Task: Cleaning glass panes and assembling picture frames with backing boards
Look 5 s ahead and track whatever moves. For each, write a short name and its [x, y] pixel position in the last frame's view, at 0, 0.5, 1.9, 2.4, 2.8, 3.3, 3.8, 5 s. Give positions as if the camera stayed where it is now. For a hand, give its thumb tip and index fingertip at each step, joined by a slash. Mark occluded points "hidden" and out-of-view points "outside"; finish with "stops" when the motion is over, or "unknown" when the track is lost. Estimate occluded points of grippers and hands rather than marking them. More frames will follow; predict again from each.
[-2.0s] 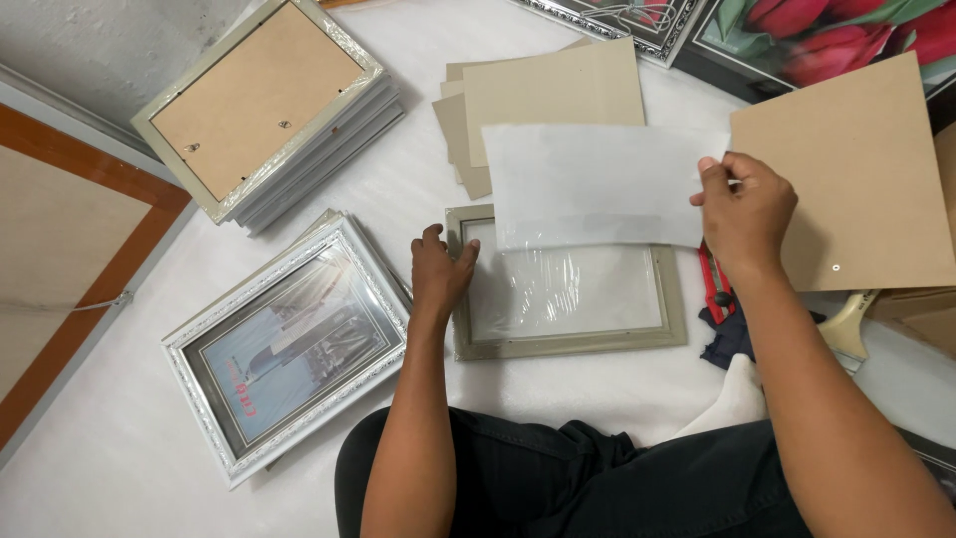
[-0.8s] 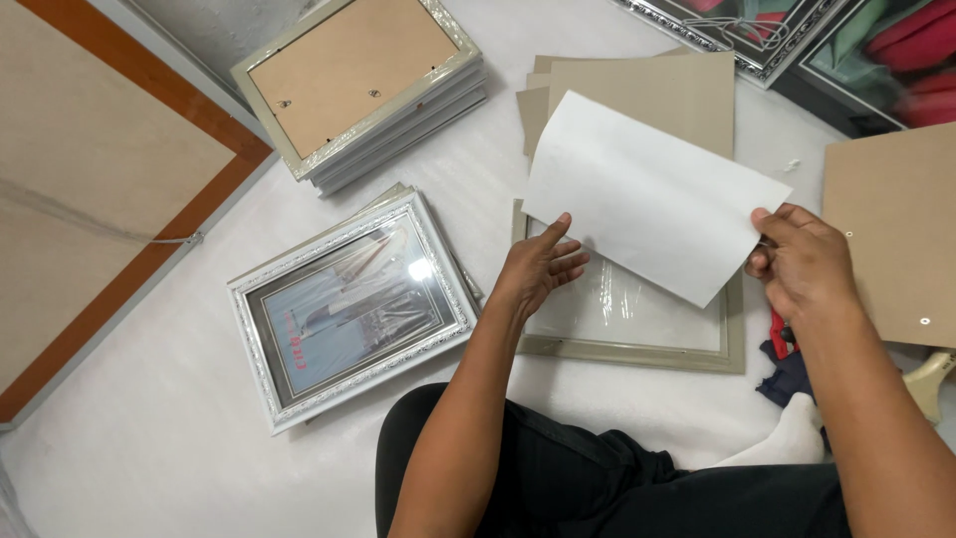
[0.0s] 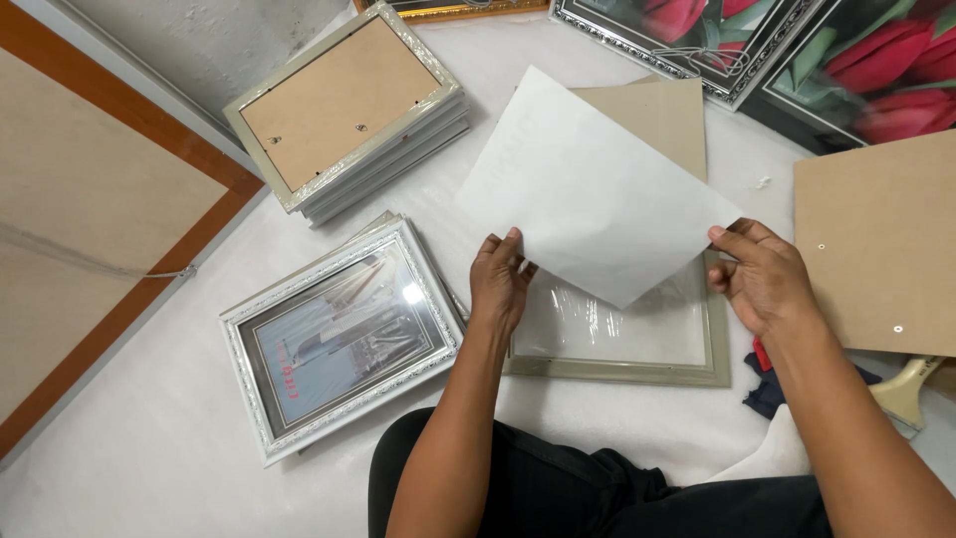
white paper sheet: [595, 190] [580, 96] [521, 85] stops
left hand: [513, 229]/[511, 243] [488, 206]/[482, 203] [539, 234]/[529, 229] [527, 279]/[517, 250] [528, 275]/[514, 241] [526, 279]/[489, 269] [528, 272]/[490, 270] [718, 386]/[704, 387]
right hand: [718, 235]/[721, 229] [636, 194]/[644, 200] [694, 197]/[689, 184] [695, 283]/[702, 261] [677, 287]/[692, 252] [694, 284]/[728, 250] [694, 285]/[726, 262] [682, 298]/[708, 254]

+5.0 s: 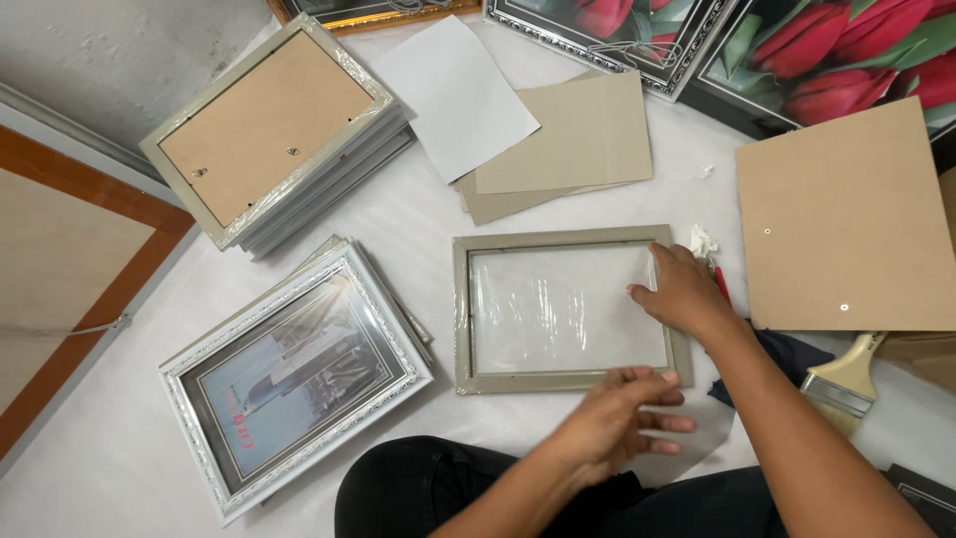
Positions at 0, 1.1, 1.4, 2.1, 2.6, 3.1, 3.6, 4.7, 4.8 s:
grey-green picture frame: [571, 309] [574, 316] [588, 310] [574, 285] [597, 289] [601, 286] [581, 292] [575, 314] [576, 313]
clear plastic sheet: [568, 309] [568, 317] [581, 310] [576, 288] [604, 288] [606, 287] [583, 293] [574, 310] [575, 308]
left hand: [672, 379]/[662, 379] [622, 381]/[605, 397] [616, 373]/[573, 376] [528, 254]/[495, 234] [564, 241]/[547, 211] [537, 239]/[509, 204] [508, 306]/[464, 285] [531, 356]/[526, 356] [531, 354]/[527, 357]
right hand: [636, 292]/[657, 247] [561, 262]/[583, 236] [603, 254]/[635, 233] [617, 343]/[601, 347] [602, 347]/[587, 351] [578, 348]/[567, 354] [665, 285]/[694, 262] [607, 356]/[616, 344] [603, 360]/[613, 349]

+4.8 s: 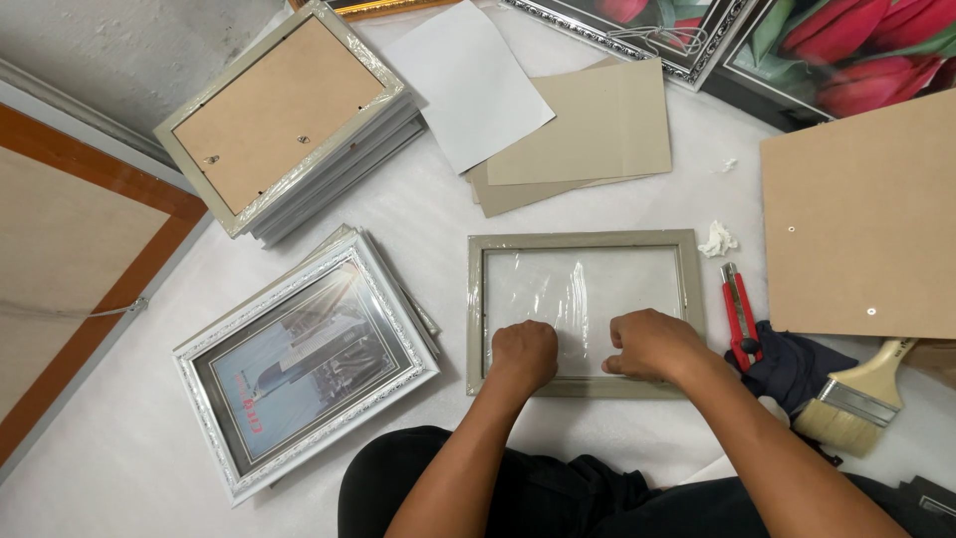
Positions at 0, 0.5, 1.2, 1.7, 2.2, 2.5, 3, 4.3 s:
clear plastic sheet: [583, 309] [585, 291] [603, 267] [603, 266] [604, 266] [604, 266] [604, 263] [582, 156]
left hand: [539, 354]/[535, 357] [548, 305]/[536, 305] [558, 264]/[548, 267] [556, 263]/[550, 267] [556, 263]/[550, 267] [556, 262]/[552, 264] [565, 267]/[559, 257] [516, 300]/[466, 276]
right hand: [611, 363]/[622, 352] [605, 386]/[611, 368] [617, 296]/[624, 284] [606, 301]/[612, 288] [605, 302]/[611, 288] [602, 299]/[608, 283] [599, 288]/[600, 291] [674, 306]/[710, 270]

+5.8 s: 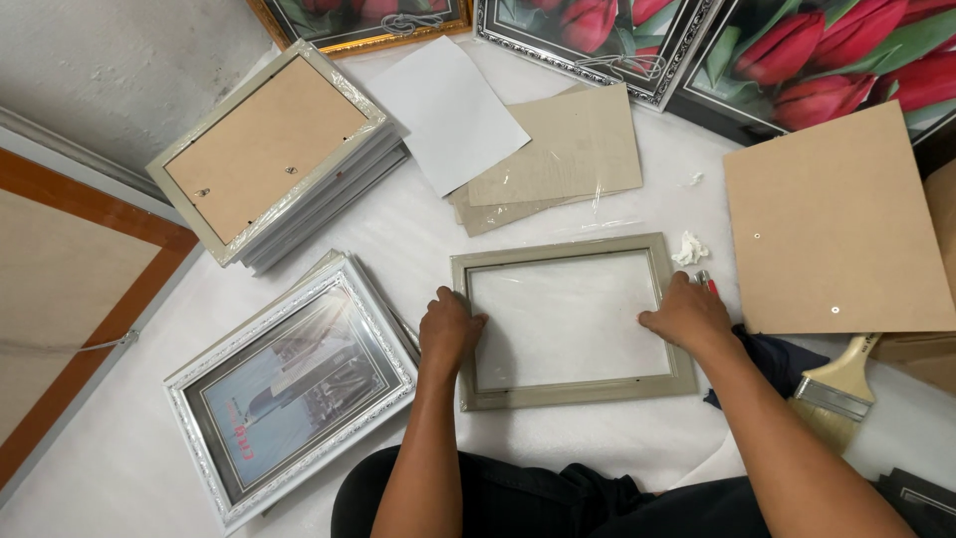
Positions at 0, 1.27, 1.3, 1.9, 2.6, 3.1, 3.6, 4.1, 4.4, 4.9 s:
brown backing board: [834, 227] [844, 224] [849, 224] [846, 232] [826, 229] [790, 214] [565, 252] [788, 216] [797, 220] [783, 246]
left hand: [484, 320]/[451, 307] [495, 306]/[448, 275] [497, 309]/[450, 277] [493, 322]/[461, 299] [500, 319]/[472, 295] [508, 319]/[483, 297] [377, 300]/[455, 270] [431, 288]/[455, 283] [438, 288]/[459, 283] [446, 284]/[463, 283]
right hand: [645, 316]/[678, 298] [858, 273]/[944, 274] [859, 275]/[944, 276] [839, 270]/[918, 256] [870, 224]/[934, 219] [889, 234]/[877, 244] [678, 274]/[657, 250] [897, 254]/[887, 235] [852, 234]/[899, 217] [771, 289]/[768, 295]

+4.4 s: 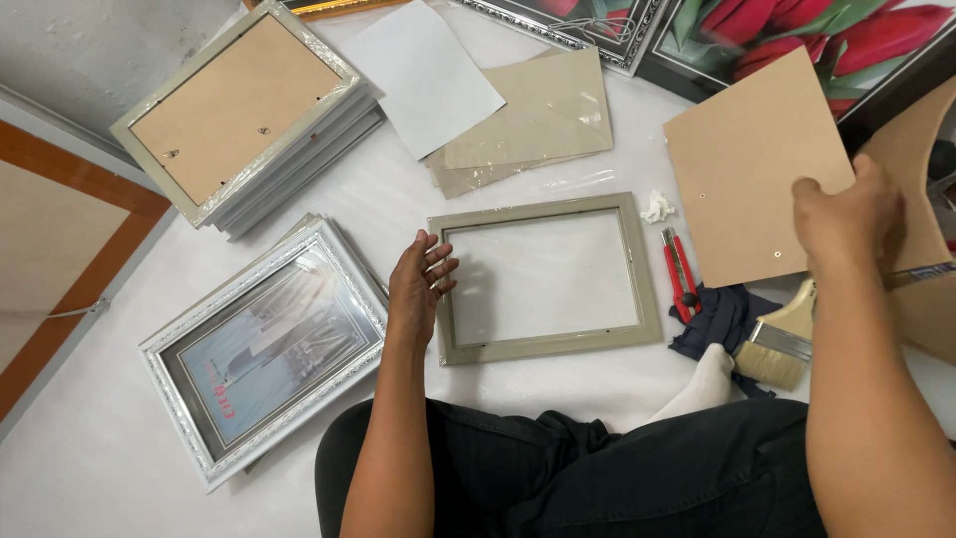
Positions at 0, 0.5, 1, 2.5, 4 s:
brown backing board: [760, 173] [754, 204] [749, 199] [816, 172] [808, 188]
dark blue cloth: [721, 321] [721, 321] [721, 321] [721, 321] [740, 302]
right hand: [810, 185]/[852, 168] [736, 241]/[734, 248] [745, 252]/[812, 225] [844, 189]/[903, 152] [756, 247]/[762, 266]

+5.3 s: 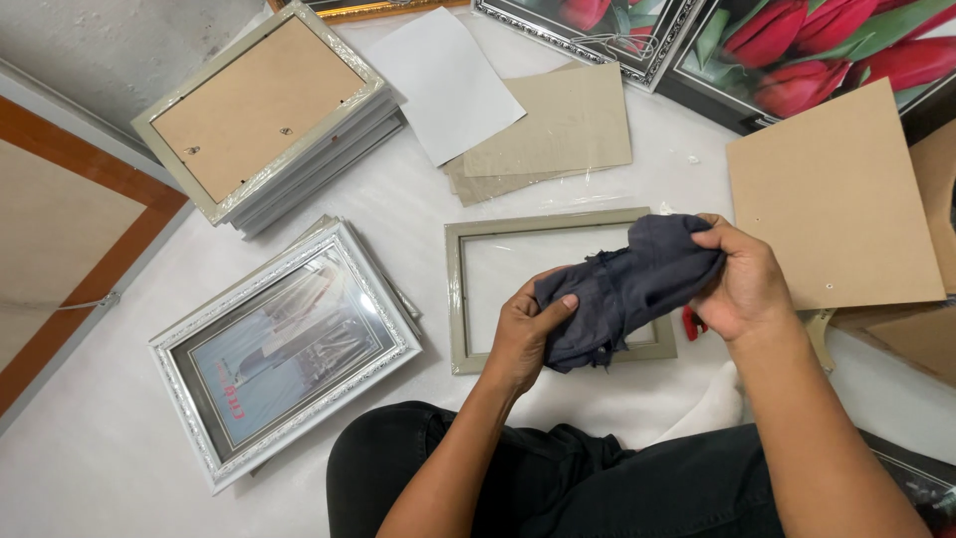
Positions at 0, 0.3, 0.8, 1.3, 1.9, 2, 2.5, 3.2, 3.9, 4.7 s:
dark blue cloth: [627, 291] [606, 292] [569, 330] [526, 320] [508, 317] [510, 315] [521, 308] [560, 306] [579, 307] [576, 330]
left hand: [575, 302]/[575, 271] [542, 287]/[558, 277] [490, 275]/[501, 272] [473, 279]/[478, 262] [460, 281]/[464, 264] [466, 279]/[470, 265] [456, 267]/[456, 266] [537, 308]/[541, 276] [554, 299]/[552, 288] [534, 321]/[523, 339]
right hand: [703, 239]/[697, 225] [691, 249]/[701, 250] [735, 342]/[712, 342] [570, 352]/[563, 323] [557, 319]/[557, 325] [554, 319]/[565, 325] [577, 307]/[582, 303] [579, 289]/[567, 256] [599, 309]/[589, 278] [662, 279]/[614, 282]

